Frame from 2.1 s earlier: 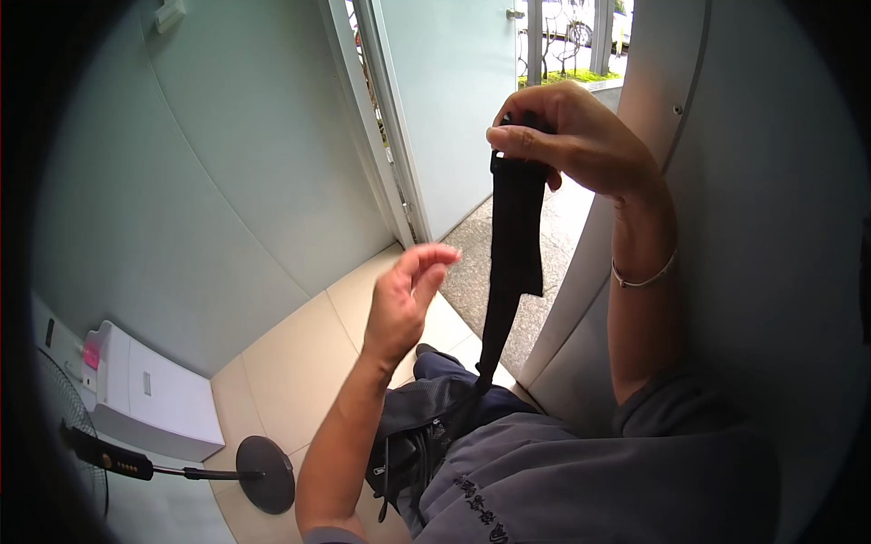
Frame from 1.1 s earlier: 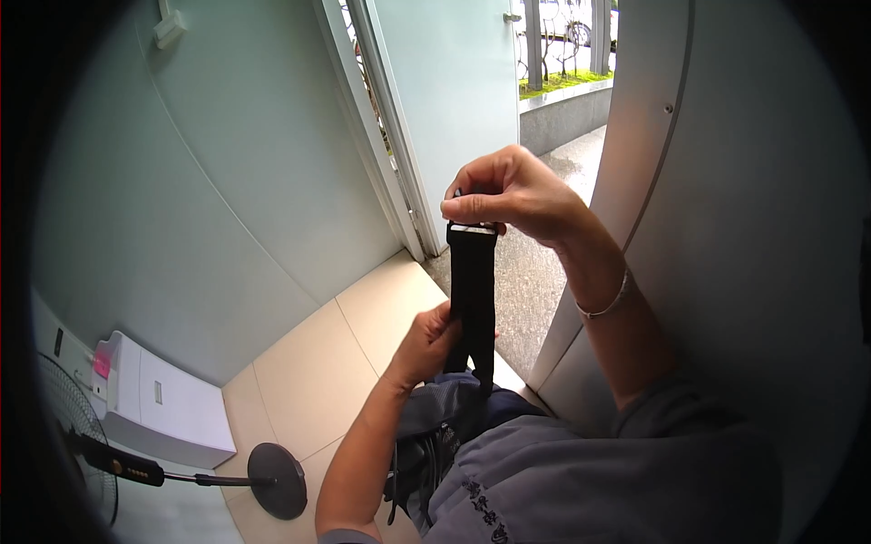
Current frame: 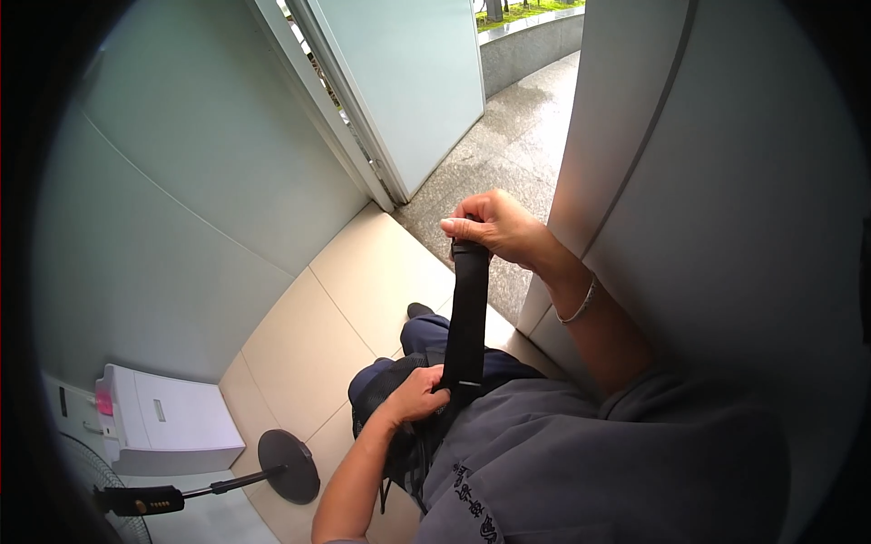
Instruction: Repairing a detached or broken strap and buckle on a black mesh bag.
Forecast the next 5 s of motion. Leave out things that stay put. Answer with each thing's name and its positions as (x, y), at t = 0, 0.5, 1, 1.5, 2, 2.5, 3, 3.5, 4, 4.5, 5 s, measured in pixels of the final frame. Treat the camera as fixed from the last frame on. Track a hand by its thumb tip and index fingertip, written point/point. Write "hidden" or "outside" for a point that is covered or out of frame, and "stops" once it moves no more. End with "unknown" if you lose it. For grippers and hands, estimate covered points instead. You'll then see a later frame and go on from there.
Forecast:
black bag strap with plastic buckle: (470, 279) (445, 278) (433, 288) (438, 289) (439, 294) (440, 294) (439, 297) (444, 305) (439, 311) (431, 316) (437, 328)
left hand: (452, 392)/(462, 372) (425, 257)/(448, 247) (414, 280)/(447, 291) (427, 291)/(448, 288) (431, 296)/(450, 297) (439, 302)/(456, 307) (439, 304)/(450, 308) (446, 317)/(457, 311) (446, 326)/(428, 318) (434, 332)/(417, 307) (434, 338)/(421, 315)
right hand: (441, 226)/(456, 239) (415, 233)/(428, 247) (473, 273)/(417, 251) (460, 265)/(417, 259) (468, 278)/(420, 272) (469, 259)/(436, 278) (453, 303)/(428, 264) (464, 301)/(446, 287) (461, 307)/(441, 288) (453, 307)/(431, 293) (466, 358)/(417, 302)

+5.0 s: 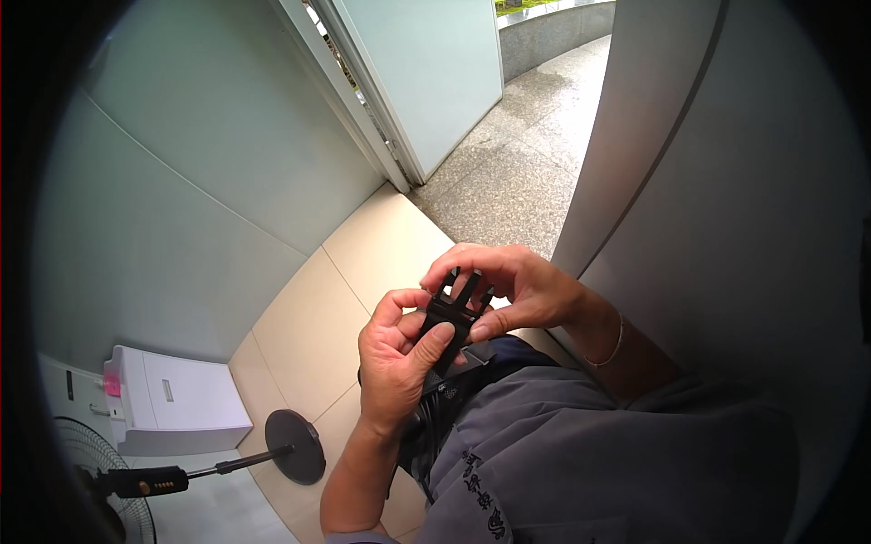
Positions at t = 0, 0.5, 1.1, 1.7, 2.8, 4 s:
black bag strap with plastic buckle: (450, 313) (447, 318) (442, 319) (438, 330) (428, 345) (431, 351)
left hand: (447, 323)/(434, 299) (426, 316)/(430, 324) (389, 362)/(435, 358) (397, 374)/(413, 390) (407, 383)/(424, 415) (422, 362)/(442, 392)
right hand: (480, 345)/(430, 285) (475, 344)/(435, 288) (475, 338)/(430, 292) (473, 336)/(429, 296) (461, 361)/(417, 319) (453, 380)/(411, 336)

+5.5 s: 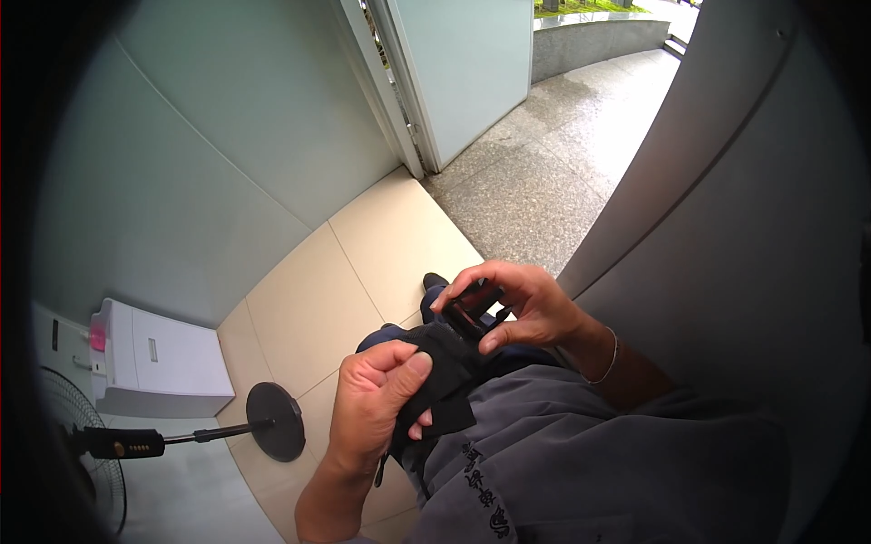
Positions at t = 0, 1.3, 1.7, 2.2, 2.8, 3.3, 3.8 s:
black bag strap with plastic buckle: (457, 335) (455, 346) (454, 345) (451, 353) (447, 357) (443, 364) (455, 380)
left hand: (423, 357)/(436, 371) (431, 359)/(419, 366) (431, 353)/(427, 356) (436, 349)/(427, 356) (439, 356)/(429, 346) (432, 365)/(421, 358) (437, 373)/(432, 371)
right hand: (486, 355)/(451, 290) (463, 376)/(437, 321) (462, 374)/(438, 319) (461, 386)/(435, 327) (453, 389)/(447, 335) (464, 366)/(459, 354) (463, 369)/(458, 357)

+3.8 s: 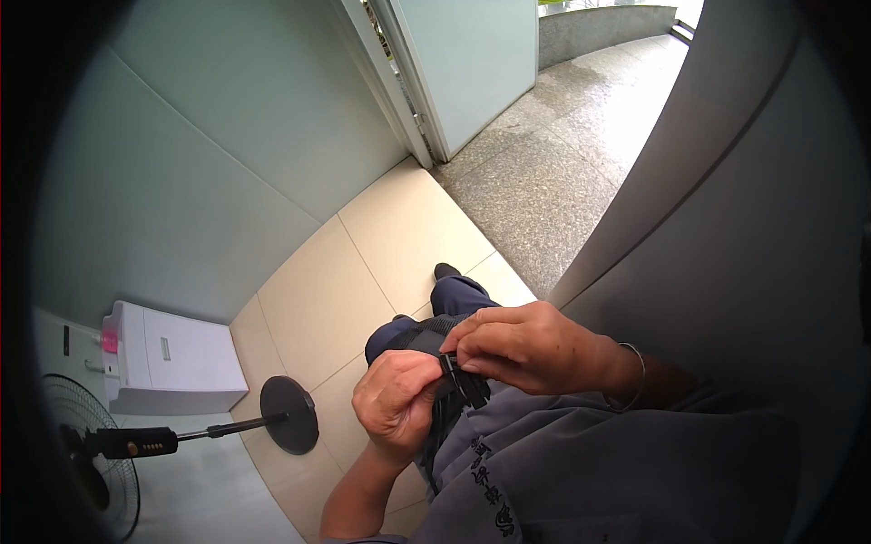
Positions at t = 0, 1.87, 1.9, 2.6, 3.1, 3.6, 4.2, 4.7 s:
black bag strap with plastic buckle: (460, 377) (458, 383) (458, 383) (460, 385) (461, 388) (467, 396) (446, 385) (453, 394)
left hand: (443, 369)/(437, 367) (456, 391)/(456, 360) (456, 391)/(456, 360) (460, 396)/(459, 354) (463, 400)/(456, 361) (463, 401)/(476, 353) (435, 397)/(465, 345) (447, 406)/(465, 348)
right hand: (468, 365)/(463, 353) (476, 371)/(465, 360) (477, 371)/(465, 360) (471, 372)/(466, 354) (482, 384)/(469, 366) (479, 387)/(464, 365) (466, 372)/(458, 356) (462, 386)/(457, 368)

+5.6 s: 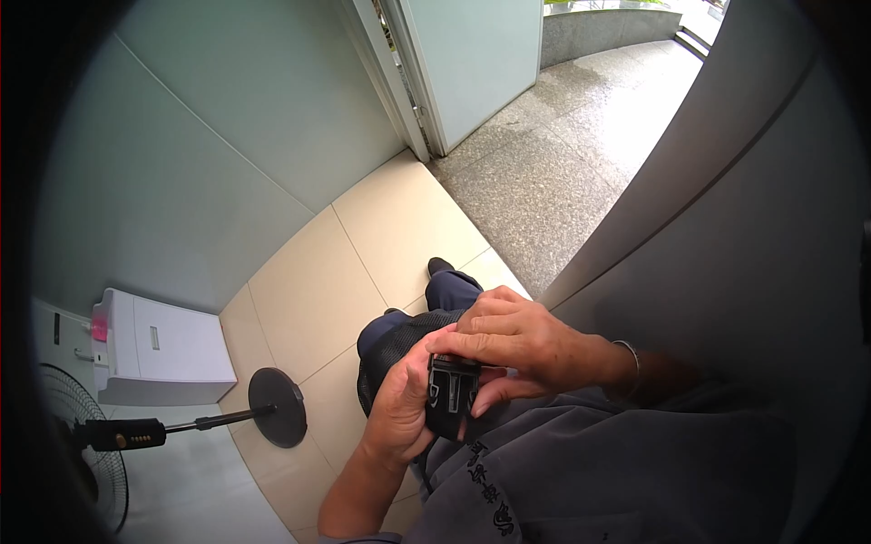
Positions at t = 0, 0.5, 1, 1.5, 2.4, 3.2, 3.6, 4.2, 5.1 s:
black bag strap with plastic buckle: (453, 385) (463, 399) (459, 405) (457, 390) (463, 349) (463, 370) (464, 383) (465, 359) (462, 351)
left hand: (408, 371)/(463, 331) (456, 420)/(456, 337) (444, 405)/(446, 335) (436, 384)/(438, 373) (441, 363)/(436, 370) (439, 375)/(431, 380) (445, 376)/(443, 380) (440, 370)/(438, 375) (437, 355)/(436, 349)
right hand: (476, 409)/(439, 354) (489, 419)/(441, 364) (483, 439)/(440, 366) (483, 429)/(445, 346) (512, 316)/(442, 311) (506, 377)/(438, 336) (505, 403)/(438, 348) (510, 349)/(439, 322) (488, 355)/(468, 333)

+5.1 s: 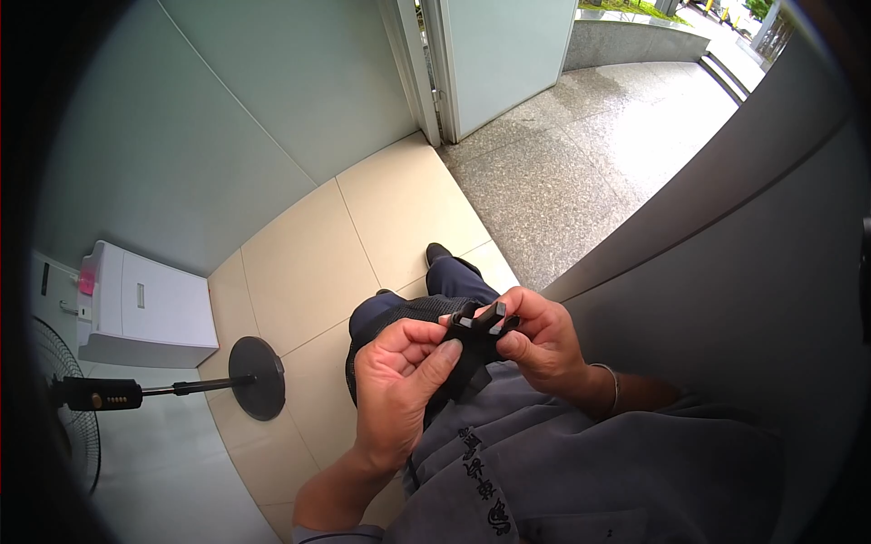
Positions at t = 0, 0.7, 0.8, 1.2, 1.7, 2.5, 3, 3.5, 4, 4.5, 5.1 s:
black bag strap with plastic buckle: (475, 340) (470, 340) (468, 336) (464, 334) (463, 334) (463, 334) (480, 364) (481, 356) (473, 361) (475, 374) (462, 368)
left hand: (448, 341)/(447, 335) (449, 340)/(441, 339) (447, 338)/(439, 338) (443, 339)/(434, 339) (442, 340)/(430, 339) (444, 340)/(431, 337) (459, 354)/(449, 349) (459, 354)/(447, 352) (458, 355)/(449, 351) (464, 379)/(448, 354) (451, 368)/(432, 352)
right hand: (502, 347)/(483, 321) (482, 350)/(489, 326) (480, 353)/(486, 329) (479, 350)/(478, 333) (483, 345)/(480, 330) (485, 342)/(471, 302) (502, 392)/(467, 327) (508, 391)/(473, 323) (489, 392)/(468, 329) (496, 405)/(472, 342) (492, 411)/(487, 356)

